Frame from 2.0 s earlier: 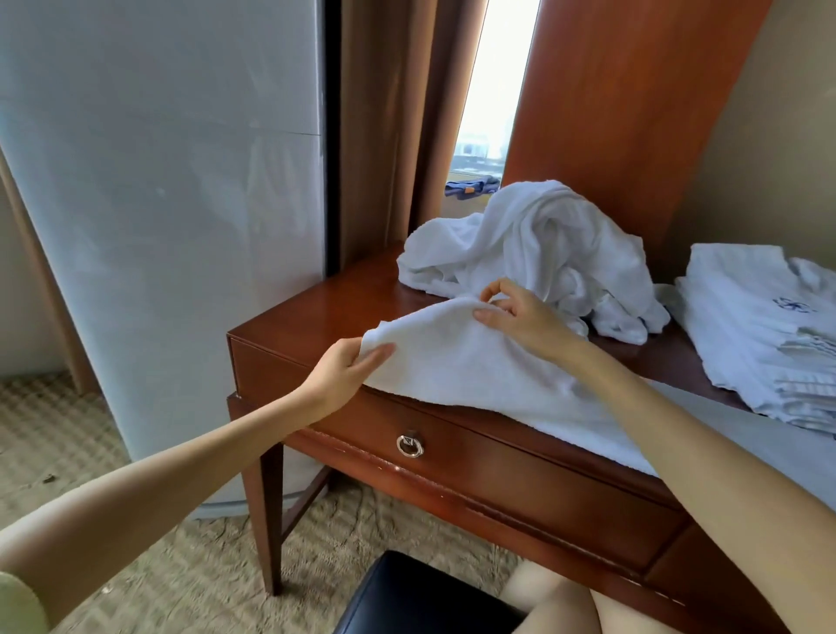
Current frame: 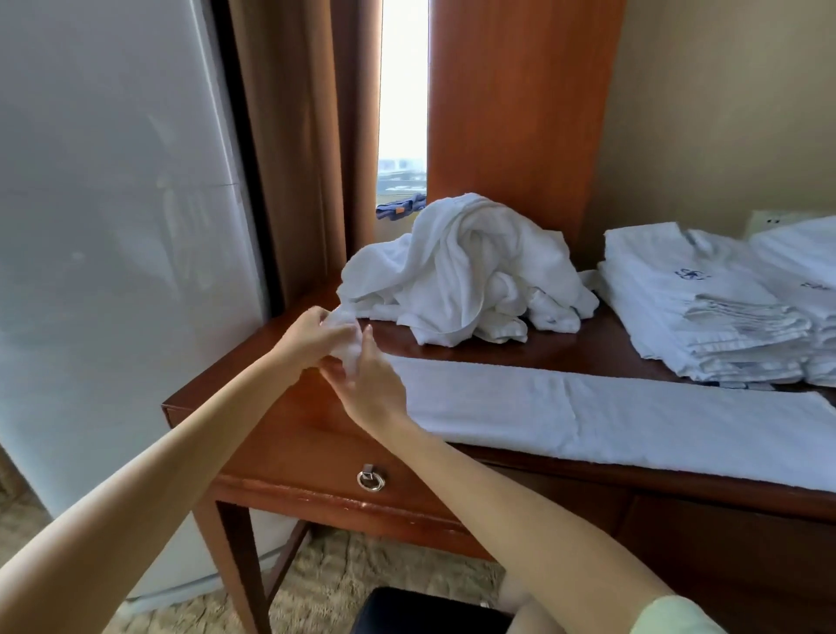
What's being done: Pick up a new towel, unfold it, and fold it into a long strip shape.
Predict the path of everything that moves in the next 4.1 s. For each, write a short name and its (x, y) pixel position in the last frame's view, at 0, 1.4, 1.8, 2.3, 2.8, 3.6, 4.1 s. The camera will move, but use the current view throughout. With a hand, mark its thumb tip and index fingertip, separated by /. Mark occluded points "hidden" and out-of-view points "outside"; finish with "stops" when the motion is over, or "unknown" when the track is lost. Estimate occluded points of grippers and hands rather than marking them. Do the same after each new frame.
white towel with red flower logo: (575, 413) (720, 422) (693, 422) (694, 426) (725, 430) (700, 433) (680, 397)
left hand: (357, 320)/(343, 325) (613, 414)/(683, 367) (566, 426)/(644, 398) (637, 406)/(634, 371) (608, 397)/(593, 367) (569, 401)/(551, 394) (514, 348)/(539, 341)
right hand: (326, 359)/(365, 326) outside outside/(835, 382) outside (650, 396)/(644, 376) (815, 425)/outside outside

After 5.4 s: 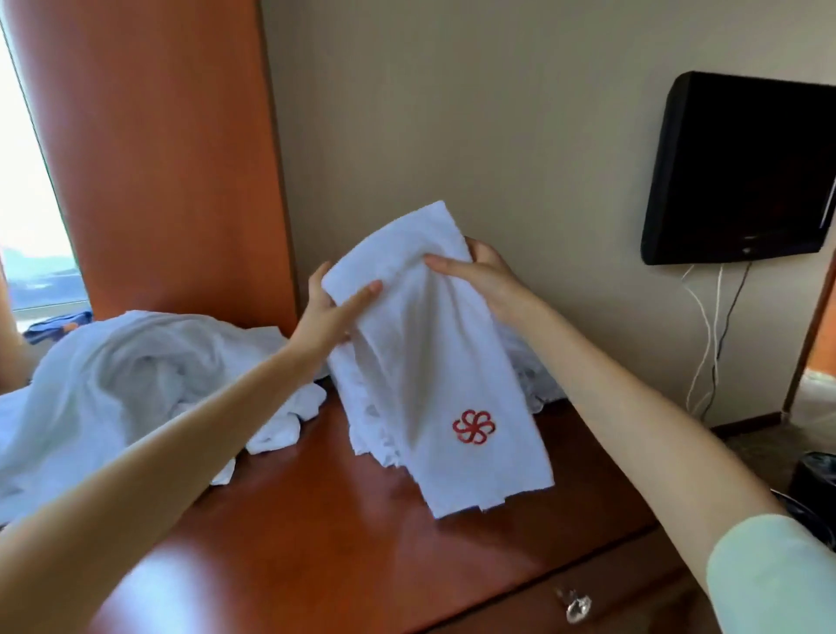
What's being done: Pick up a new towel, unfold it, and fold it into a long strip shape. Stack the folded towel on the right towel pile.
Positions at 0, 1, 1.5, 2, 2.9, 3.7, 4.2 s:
white towel with red flower logo: (438, 366) (449, 332) (447, 353) (445, 351) (401, 329) stops
white towel with blue flower logo: hidden hidden hidden hidden (121, 388) (115, 400) (176, 445)
left hand: (385, 285)/(340, 259) (418, 339)/(424, 314) (421, 341)/(414, 314) (421, 341)/(408, 326) (167, 503)/(161, 455) (81, 481)/(87, 467) (178, 481)/(182, 445)
right hand: (426, 261)/(425, 250) (433, 281)/(435, 279) (435, 311)/(435, 298) (421, 326)/(415, 316) (237, 473)/(221, 464) (216, 434)/(204, 431) (210, 392)/(214, 397)

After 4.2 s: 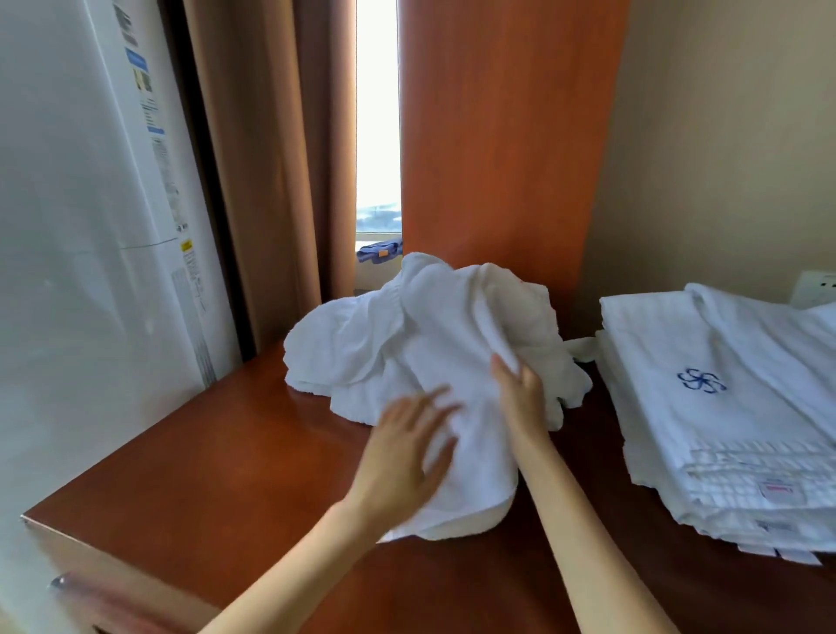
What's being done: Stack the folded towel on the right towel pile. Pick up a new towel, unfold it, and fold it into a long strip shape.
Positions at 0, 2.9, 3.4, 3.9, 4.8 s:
white towel with blue flower logo: (451, 392) hidden hidden (458, 519) (328, 496)

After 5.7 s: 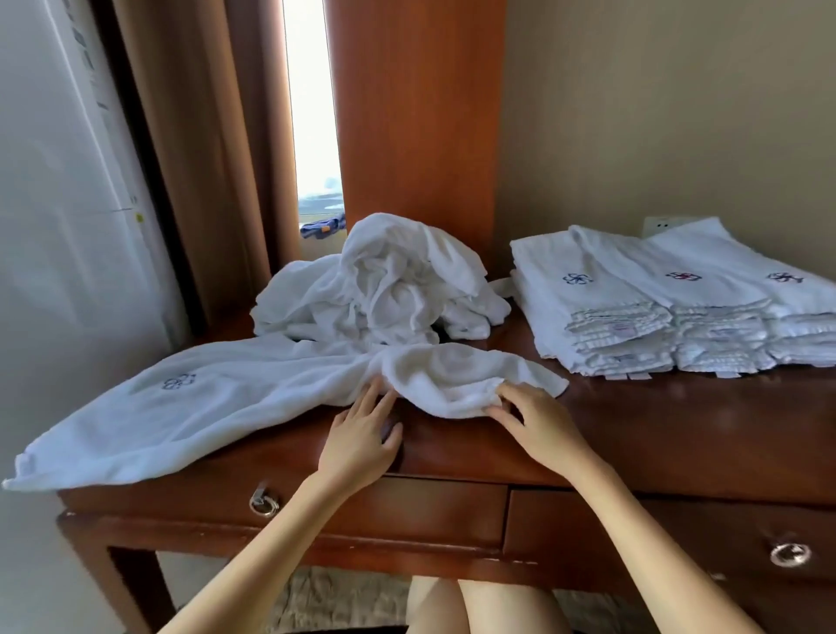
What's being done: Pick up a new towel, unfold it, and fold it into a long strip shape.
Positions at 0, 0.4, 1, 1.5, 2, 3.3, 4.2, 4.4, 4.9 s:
white towel with blue flower logo: (300, 379) (298, 397) (333, 445) (366, 459) (441, 473) (373, 432) (370, 418) (374, 438) (402, 442)
left hand: (399, 418)/(398, 375) (408, 423)/(398, 378) (431, 408)/(431, 396) (523, 478)/(507, 427) (275, 407)/(268, 384) (264, 347)/(283, 321) (242, 315)/(266, 312) (206, 378)/(262, 356) (209, 398)/(248, 369)
right hand: (484, 407)/(497, 417) (534, 370)/(525, 373) (581, 410)/(574, 411) (505, 388)/(507, 386) (480, 367)/(474, 347) (356, 367)/(378, 357) (381, 342)/(368, 332) (374, 400)/(340, 388) (330, 397)/(316, 380)

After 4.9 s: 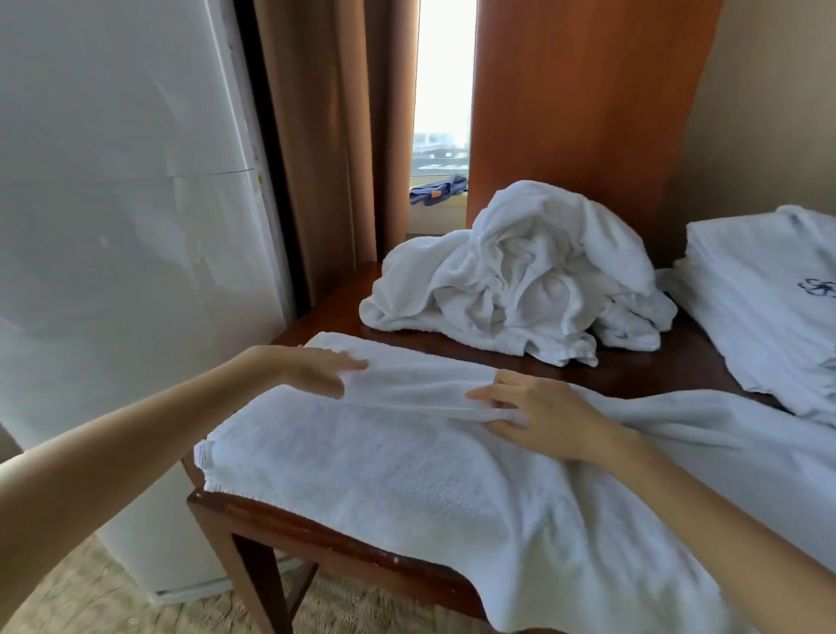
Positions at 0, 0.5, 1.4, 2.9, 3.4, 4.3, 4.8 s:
white towel with blue flower logo: (549, 471) (530, 498) (603, 512) (637, 525) (639, 529) (567, 503) (624, 533)
left hand: (336, 390)/(374, 359) (605, 436)/(590, 359) (660, 435)/(643, 406) (756, 525)/(790, 509) (751, 520)/(740, 455) (600, 442)/(604, 398) (833, 554)/(802, 481)
right hand: (482, 416)/(462, 390) (768, 484)/(781, 432) outside outside outside (637, 440)/(629, 400) outside

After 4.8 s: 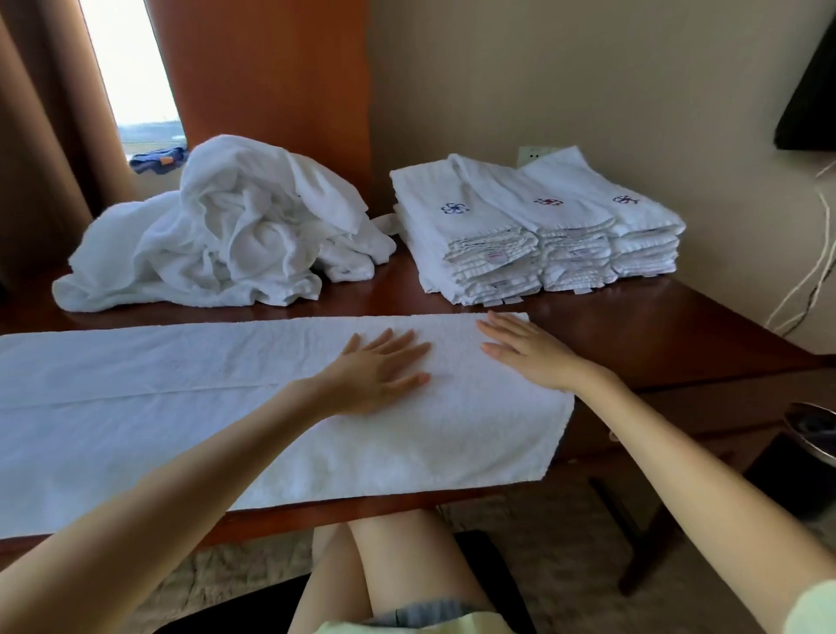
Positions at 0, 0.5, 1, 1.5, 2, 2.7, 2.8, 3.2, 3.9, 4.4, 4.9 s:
white towel with blue flower logo: (274, 408) (307, 411) (322, 414) (304, 407) (289, 367) (279, 364) (295, 362) (304, 364) (305, 362) (307, 350) (302, 341)
left hand: (423, 375)/(428, 339) (478, 422)/(495, 371) (484, 503)/(512, 439) (438, 405)/(433, 410) (381, 336)/(364, 345) (325, 344)/(331, 324) (275, 359)/(287, 335) (58, 517)/(64, 423) outside outside outside
right hand: (483, 349)/(477, 323) (560, 342)/(559, 328) (554, 442)/(568, 458) (585, 397)/(574, 371) (520, 297)/(539, 307) (436, 310)/(425, 300) (353, 327)/(343, 317) (152, 432)/(157, 412) (158, 409)/(175, 401) (187, 346)/(218, 356) (221, 313)/(247, 321)

